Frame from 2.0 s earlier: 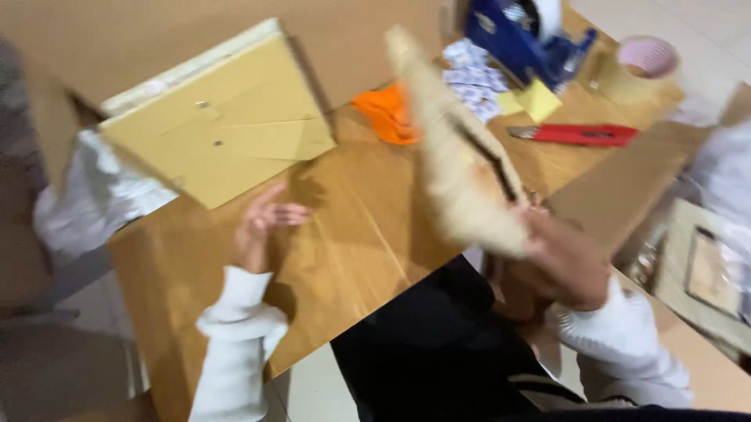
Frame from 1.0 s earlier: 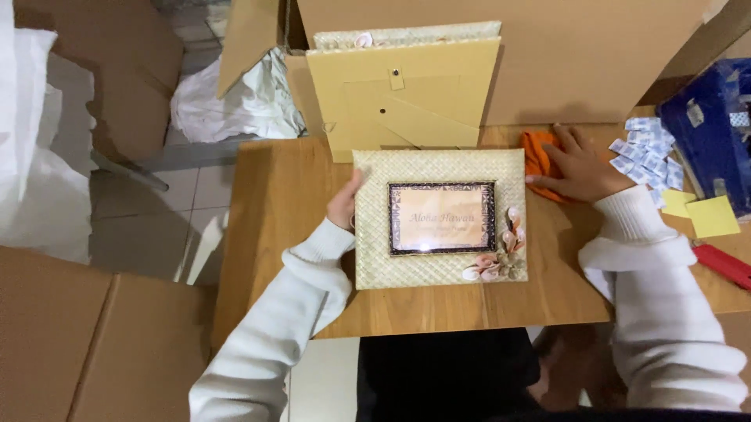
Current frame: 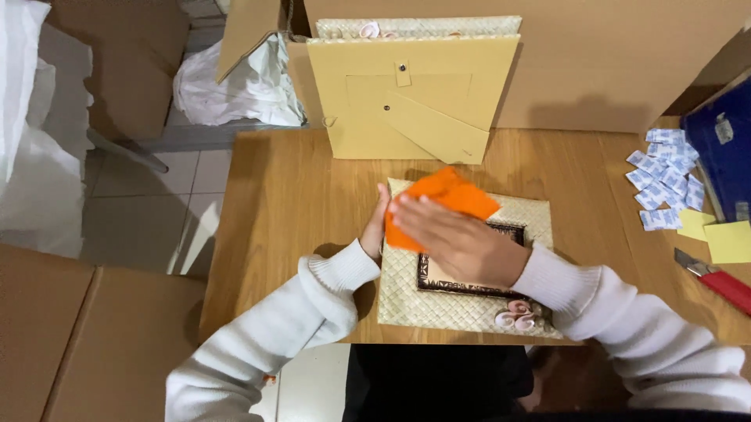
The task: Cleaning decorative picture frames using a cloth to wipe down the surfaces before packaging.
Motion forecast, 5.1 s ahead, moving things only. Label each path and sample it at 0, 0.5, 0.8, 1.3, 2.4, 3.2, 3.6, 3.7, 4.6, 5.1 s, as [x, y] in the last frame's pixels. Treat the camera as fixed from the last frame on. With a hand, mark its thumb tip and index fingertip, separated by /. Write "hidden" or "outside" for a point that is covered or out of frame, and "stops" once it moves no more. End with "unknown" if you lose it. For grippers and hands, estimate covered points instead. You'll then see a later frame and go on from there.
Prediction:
woven picture frame with shell flowers: [467, 258] [469, 261] [467, 260] [465, 260] [474, 184] [534, 186] [521, 200] [526, 206] [502, 193] [497, 161]
orange cloth: [440, 205] [446, 215] [442, 210] [443, 213] [560, 172] [471, 269] [635, 163] [683, 157] [657, 166] [630, 180]
left hand: [383, 184]/[422, 187] [385, 181]/[435, 191] [389, 177]/[440, 187] [387, 179]/[430, 186] [371, 240]/[417, 208] [463, 299]/[465, 271] [472, 296]/[470, 281] [468, 296]/[465, 286] [345, 242]/[408, 164] [412, 267]/[421, 229]
right hand: [423, 252]/[397, 220] [428, 244]/[406, 223] [441, 223]/[412, 208] [434, 227]/[405, 212] [534, 147]/[552, 135] [453, 261]/[454, 248] [612, 176]/[675, 95] [682, 167]/[727, 99] [622, 160]/[657, 126] [618, 162]/[614, 140]

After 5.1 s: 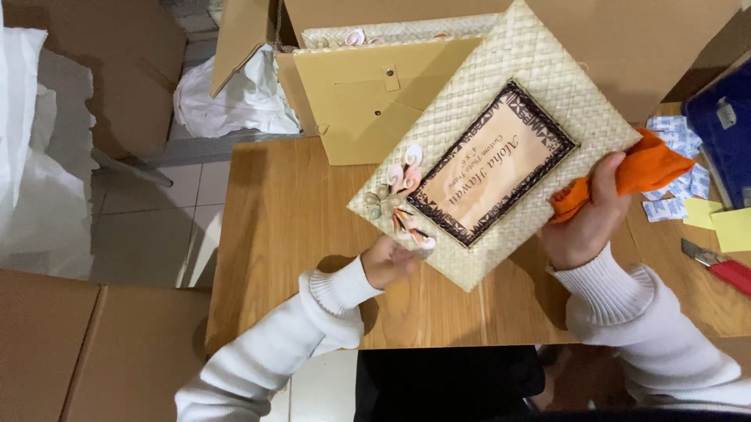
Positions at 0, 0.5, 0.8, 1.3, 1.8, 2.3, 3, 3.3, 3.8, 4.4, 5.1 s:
woven picture frame with shell flowers: [493, 158] [467, 160] [460, 181] [462, 217] [463, 208] [459, 210] [467, 219] [467, 223] [465, 220] [464, 218] [453, 210]
orange cloth: [631, 171] [632, 131] [595, 135] [485, 203] [563, 120] [528, 154] [561, 143] [569, 161] [537, 158] [583, 142] [489, 275]
left hand: [413, 269]/[420, 231] [389, 221]/[392, 191] [393, 206]/[393, 177] [423, 221]/[410, 215] [422, 227]/[412, 213] [416, 223]/[407, 212] [420, 229]/[409, 221] [417, 228]/[408, 222] [415, 224]/[408, 216] [412, 222]/[407, 212] [411, 211]/[399, 207]
right hand: [617, 154]/[613, 130] [681, 123]/[636, 106] [607, 123]/[579, 115] [494, 215]/[496, 200] [544, 139]/[548, 127] [502, 181]/[504, 162] [559, 132]/[555, 117] [558, 138]/[553, 133] [527, 178]/[527, 139] [573, 148]/[581, 115] [510, 281]/[449, 266]

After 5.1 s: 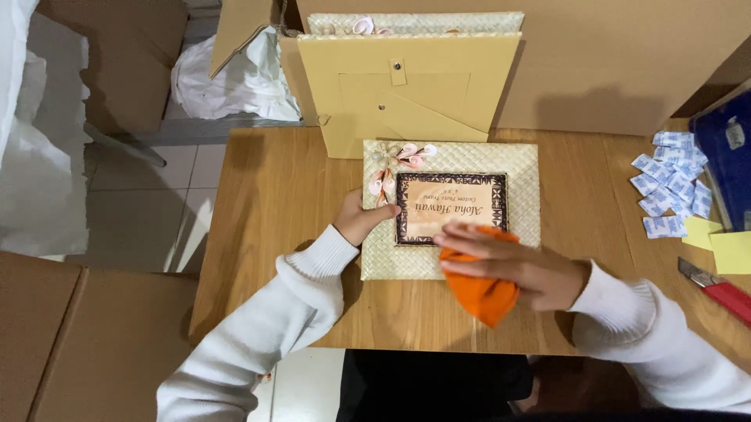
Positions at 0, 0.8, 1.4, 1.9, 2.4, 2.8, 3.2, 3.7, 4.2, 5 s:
woven picture frame with shell flowers: [451, 210] [454, 207] [457, 208] [464, 206] [462, 206] [464, 209] [458, 215] [465, 220] [471, 218] [485, 228]
orange cloth: [482, 279] [526, 215] [451, 268] [384, 264] [516, 253] [550, 213] [386, 197] [395, 270] [404, 230] [394, 200]
left hand: [408, 208]/[397, 203] [405, 204]/[404, 187] [420, 197]/[405, 197] [413, 209]/[405, 203] [408, 213]/[407, 198] [410, 211]/[412, 191] [345, 175]/[407, 182] [361, 168]/[412, 176] [391, 191]/[405, 188] [432, 252]/[424, 200]
right hand: [503, 286]/[443, 268] [535, 224]/[514, 193] [447, 261]/[436, 248] [369, 286]/[367, 247] [518, 253]/[503, 225] [551, 209]/[563, 181] [365, 229]/[362, 196] [408, 289]/[375, 296] [403, 265]/[377, 237] [389, 230]/[378, 214]

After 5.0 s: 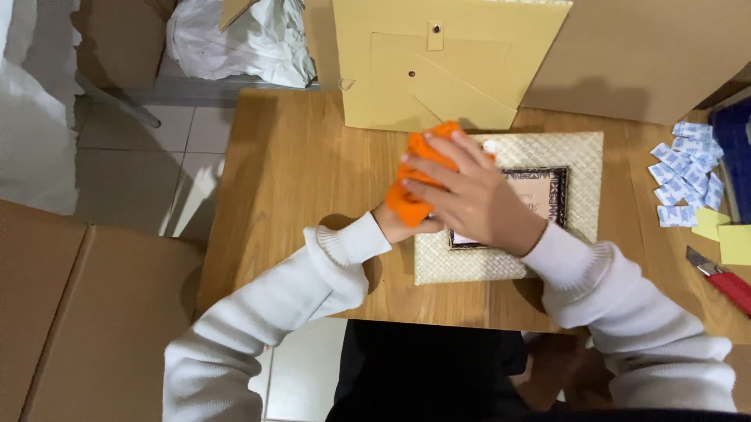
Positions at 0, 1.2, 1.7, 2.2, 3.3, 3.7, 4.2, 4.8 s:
woven picture frame with shell flowers: [508, 207] [491, 204] [492, 206] [495, 214] [485, 185] stops
orange cloth: [425, 171] [474, 149] [470, 143] [544, 143] [495, 139] [502, 128] [584, 101] [503, 134]
left hand: [451, 230]/[446, 175] [439, 219]/[425, 152] [436, 222]/[423, 155] [436, 224]/[429, 159] [431, 205]/[413, 142] stops
right hand: [418, 202]/[405, 186] [486, 156]/[471, 147] [467, 161]/[461, 133] [546, 157]/[537, 143] [500, 149]/[478, 132] [507, 148]/[488, 109] [585, 89]/[584, 131] [525, 142]/[525, 126]

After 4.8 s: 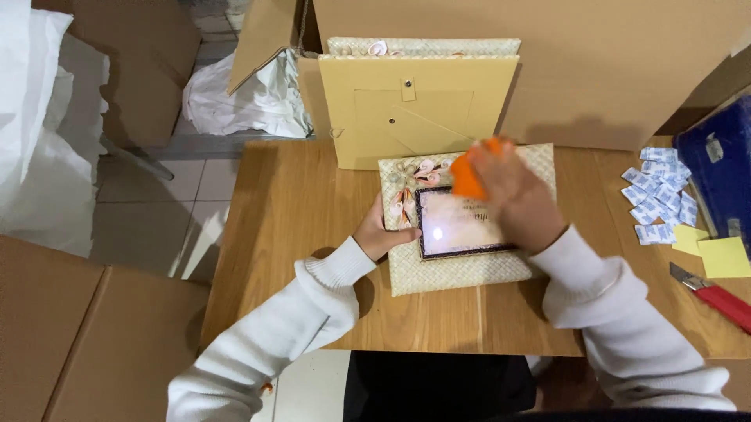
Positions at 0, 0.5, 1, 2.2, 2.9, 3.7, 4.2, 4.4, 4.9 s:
woven picture frame with shell flowers: [471, 218] [459, 203] [459, 198] [473, 210] [453, 206] [450, 218] [487, 217] [475, 206] [462, 174]
orange cloth: [476, 170] [454, 205] [447, 198] [441, 234] [496, 234] [488, 231] [440, 229] [463, 201] [593, 136]
left hand: [421, 237]/[404, 183] [415, 226]/[394, 176] [422, 229]/[394, 175] [399, 205]/[397, 185] [382, 190]/[374, 166] [374, 186]/[378, 176] [406, 220]/[404, 193] [402, 216]/[396, 187] [377, 207]/[369, 173]
right hand: [496, 175]/[495, 161] [462, 220]/[434, 201] [434, 242]/[441, 172] [441, 244]/[435, 228] [505, 244]/[479, 235] [499, 245]/[491, 231] [439, 235]/[428, 221] [463, 206]/[455, 194] [599, 120]/[584, 120]

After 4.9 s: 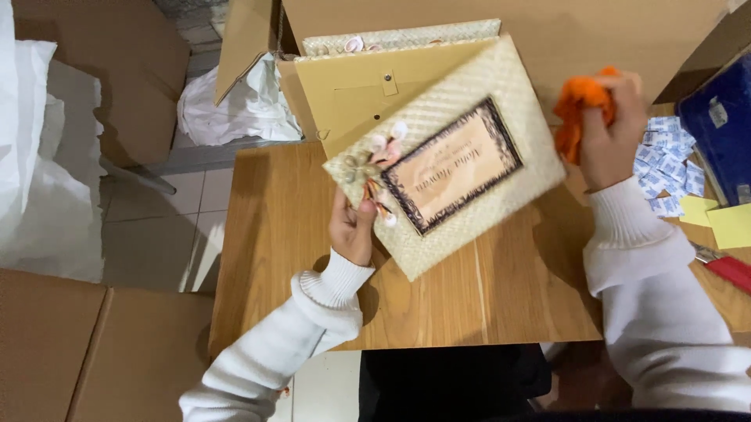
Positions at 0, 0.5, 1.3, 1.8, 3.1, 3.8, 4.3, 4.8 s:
woven picture frame with shell flowers: [451, 163] [434, 134] [478, 205] [484, 243] [454, 185] [512, 301] [463, 184] [454, 181]
orange cloth: [583, 111] [486, 229] [566, 168] [540, 172] [512, 163] [668, 102] [634, 113] [460, 185]
left hand: [367, 204]/[358, 170] [347, 201]/[310, 170] [311, 194]/[388, 179] [411, 235]/[418, 216] [405, 221]/[393, 210] [423, 299]/[454, 287] [399, 214]/[387, 191] [386, 210]/[380, 190]
right hand: [587, 94]/[573, 96] [457, 215]/[445, 195] [553, 181]/[558, 183] [530, 183]/[533, 190] [522, 178]/[503, 172] [701, 87]/[699, 80] [652, 112]/[650, 114] [441, 222]/[415, 194]

